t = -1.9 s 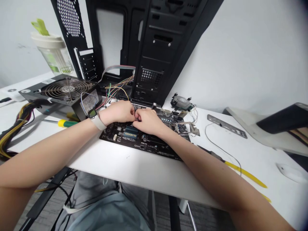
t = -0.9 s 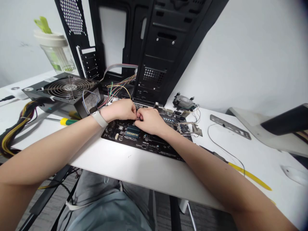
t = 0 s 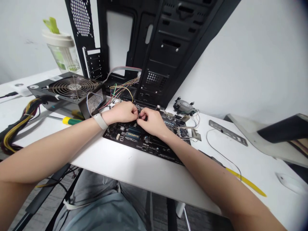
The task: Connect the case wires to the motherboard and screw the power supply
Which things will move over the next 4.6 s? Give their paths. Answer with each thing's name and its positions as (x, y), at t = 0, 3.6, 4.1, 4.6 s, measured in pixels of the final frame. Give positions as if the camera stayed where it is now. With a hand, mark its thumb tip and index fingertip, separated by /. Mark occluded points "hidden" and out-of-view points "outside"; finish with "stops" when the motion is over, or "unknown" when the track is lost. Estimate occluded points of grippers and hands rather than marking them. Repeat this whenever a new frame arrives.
thin grey wire: (219, 153) (238, 210) (239, 211) (238, 196)
right hand: (140, 120)/(141, 119) (200, 142)/(197, 142) (200, 143)/(197, 143) (205, 140)/(202, 139)

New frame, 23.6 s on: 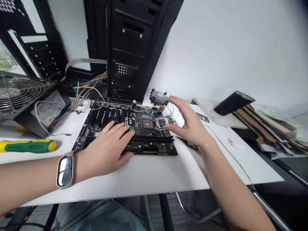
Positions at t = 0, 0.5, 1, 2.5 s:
right hand: (165, 124)/(165, 99) (166, 134)/(165, 108) (168, 134)/(170, 107) (172, 139)/(173, 113)

